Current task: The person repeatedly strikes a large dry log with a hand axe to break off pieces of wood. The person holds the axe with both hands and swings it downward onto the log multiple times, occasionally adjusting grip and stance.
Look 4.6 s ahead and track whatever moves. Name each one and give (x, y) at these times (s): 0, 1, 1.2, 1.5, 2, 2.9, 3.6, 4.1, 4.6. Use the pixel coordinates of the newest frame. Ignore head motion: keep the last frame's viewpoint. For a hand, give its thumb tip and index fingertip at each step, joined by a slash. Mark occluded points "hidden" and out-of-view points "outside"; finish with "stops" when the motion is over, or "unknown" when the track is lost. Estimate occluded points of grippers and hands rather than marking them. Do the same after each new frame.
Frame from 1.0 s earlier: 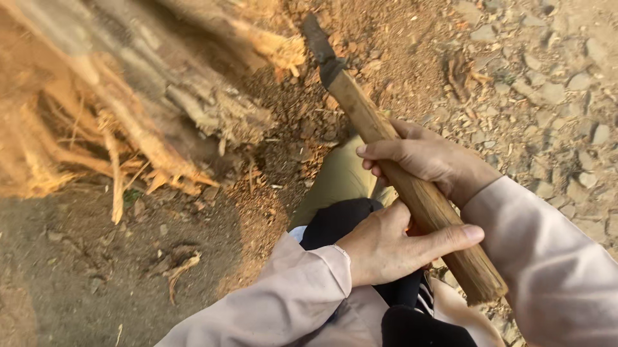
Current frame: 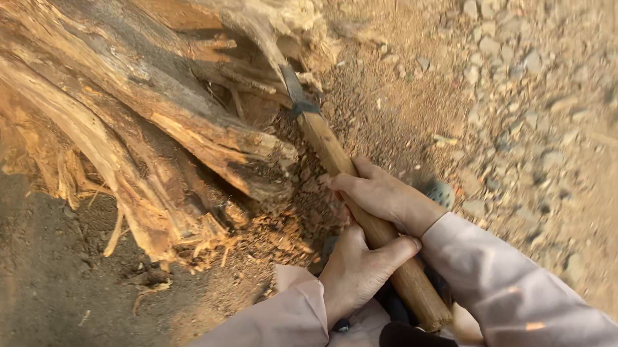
wooden-handled hand axe: (359, 200) outside (309, 9) outside outside outside outside outside outside
left hand: (412, 245)/(409, 239) outside/(381, 9) (381, 16)/(384, 21) outside outside outside outside outside outside
right hand: (334, 183)/(339, 180) outside (297, 15)/(304, 39) outside outside outside outside outside outside

